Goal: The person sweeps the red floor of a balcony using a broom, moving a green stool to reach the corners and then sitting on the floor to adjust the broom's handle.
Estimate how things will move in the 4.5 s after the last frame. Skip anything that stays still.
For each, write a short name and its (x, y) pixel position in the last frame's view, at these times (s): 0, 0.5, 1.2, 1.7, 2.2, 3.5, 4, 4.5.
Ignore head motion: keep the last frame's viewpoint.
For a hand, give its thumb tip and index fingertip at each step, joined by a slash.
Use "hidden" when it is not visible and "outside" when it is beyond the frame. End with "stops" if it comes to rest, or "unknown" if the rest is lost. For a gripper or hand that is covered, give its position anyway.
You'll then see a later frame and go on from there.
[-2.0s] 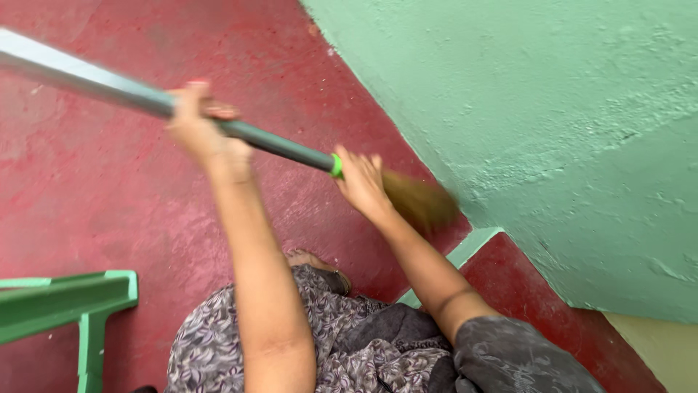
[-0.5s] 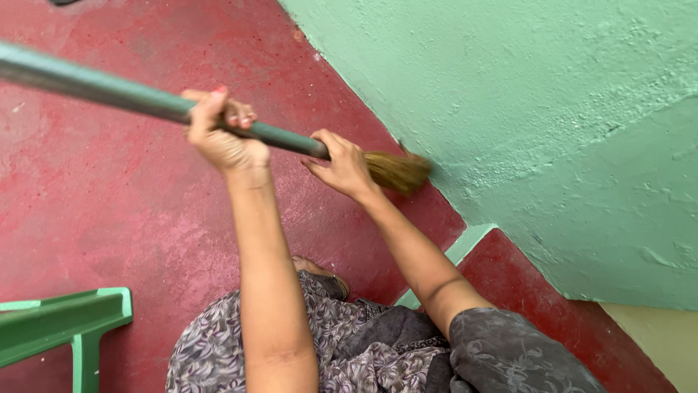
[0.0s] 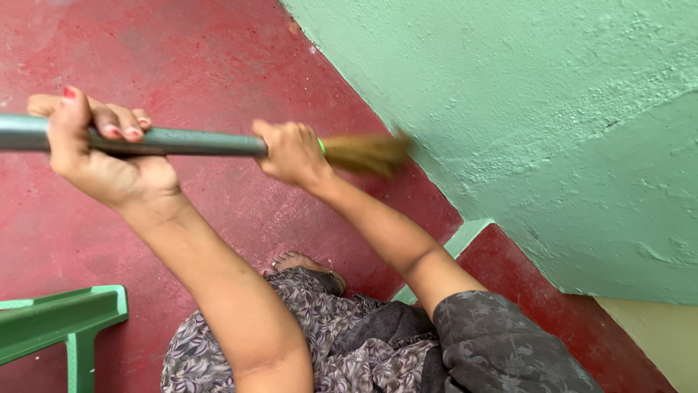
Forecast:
grass broom with metal handle: (249, 145) (260, 132) (183, 174) (185, 212) (176, 229) (211, 136) (280, 109) (275, 89)
left hand: (77, 102)/(75, 125) (155, 92)/(147, 119) outside/(5, 189) outside outside (140, 95)/(141, 123) (253, 88)/(256, 100) (305, 136)/(290, 119)
right hand: (262, 146)/(268, 146) (259, 122)/(274, 130) (184, 171)/(189, 162) (187, 211)/(197, 206) (189, 228)/(192, 222) (214, 137)/(222, 129) (288, 104)/(285, 100) (268, 81)/(269, 75)

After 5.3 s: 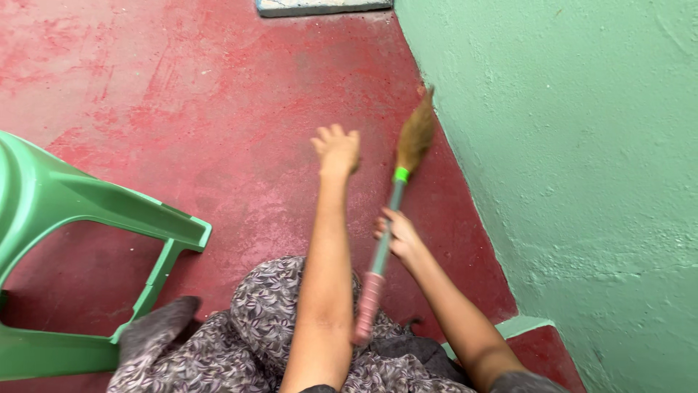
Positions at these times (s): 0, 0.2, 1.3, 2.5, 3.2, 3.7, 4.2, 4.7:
grass broom with metal handle: (398, 186) (359, 144) (401, 103) (313, 80) (282, 120) (408, 111) (301, 88) (364, 160)
left hand: (346, 161)/(351, 142) (355, 157)/(351, 137) (361, 160)/(354, 146) (363, 161)/(361, 152) (365, 157)/(364, 150) (367, 161)/(366, 155) (364, 157)/(365, 146) (367, 158)/(369, 153)
right hand: (383, 208)/(388, 209) (368, 174)/(369, 173) (393, 159)/(395, 150) (352, 153)/(351, 140) (315, 184)/(319, 167) (393, 160)/(398, 153) (349, 129)/(351, 145) (368, 227)/(375, 217)

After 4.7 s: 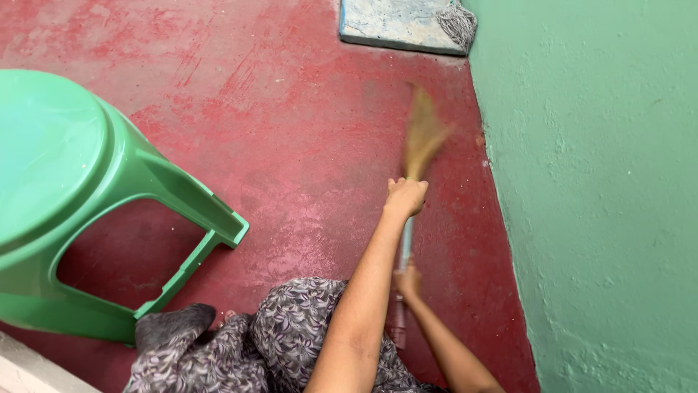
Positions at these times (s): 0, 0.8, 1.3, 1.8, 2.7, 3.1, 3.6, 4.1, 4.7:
grass broom with metal handle: (411, 196) (352, 249) (362, 117) (389, 177) (435, 166) (467, 117) (368, 103) (456, 186) (464, 176)
left hand: (418, 197)/(421, 193) (411, 200)/(418, 195) (403, 191)/(405, 186) (411, 190)/(416, 186) (427, 189)/(429, 177) (416, 190)/(419, 178) (417, 178)/(416, 167) (411, 181)/(410, 173) (398, 183)/(399, 176)
right hand: (400, 264)/(408, 255) (418, 315)/(418, 295) (372, 196)/(374, 194) (377, 259)/(379, 264) (410, 220)/(413, 222) (454, 181)/(454, 182) (394, 174)/(399, 164) (429, 253)/(436, 244) (449, 248)/(457, 242)

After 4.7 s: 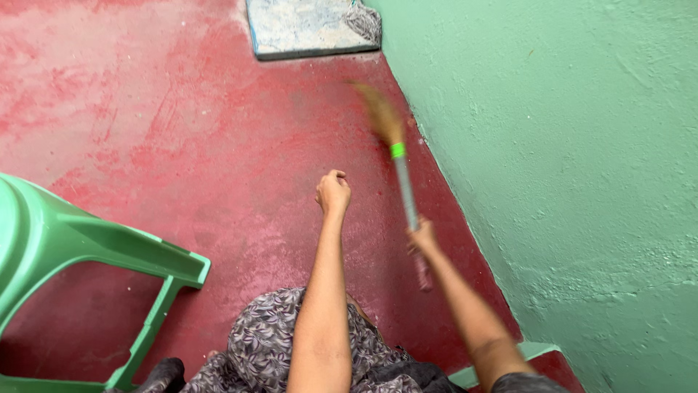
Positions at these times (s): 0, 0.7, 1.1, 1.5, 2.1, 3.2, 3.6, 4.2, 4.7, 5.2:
grass broom with metal handle: (400, 159) (553, 4) (434, 120) (589, 7) (465, 120) (457, 62) (465, 65) (625, 20) (472, 134) outside
left hand: (342, 181)/(341, 175) (357, 180)/(357, 174) (359, 179)/(359, 173) (365, 179)/(365, 173) (361, 179)/(362, 174) (359, 184)/(361, 178) (372, 185)/(374, 180) (363, 182)/(364, 176) (362, 184)/(365, 180) (354, 185)/(354, 181)
right hand: (406, 228)/(411, 221) (536, 77)/(561, 42) (473, 147)/(470, 139) (581, 38)/(607, 4) (520, 180)/(509, 157) (489, 112)/(504, 120) (497, 135)/(502, 123) (569, 187)/(598, 166) (509, 215)/(518, 193) (535, 23)/outside

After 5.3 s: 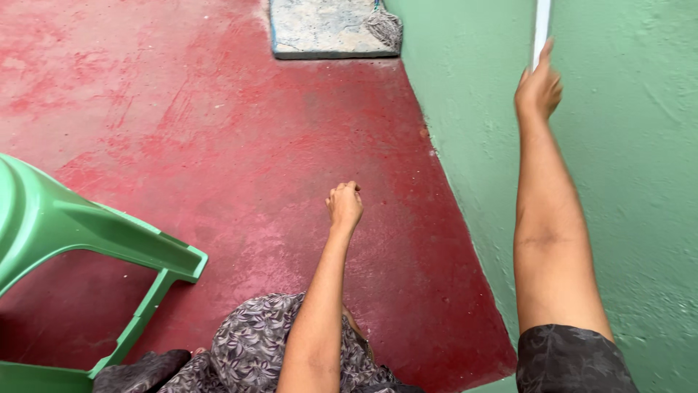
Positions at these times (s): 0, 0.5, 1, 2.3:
grass broom with metal handle: (542, 16) (400, 133) (350, 146) (410, 221)
right hand: (530, 72)/(555, 40) (394, 185)/(395, 182) (380, 239)/(386, 226) (401, 313)/(411, 298)

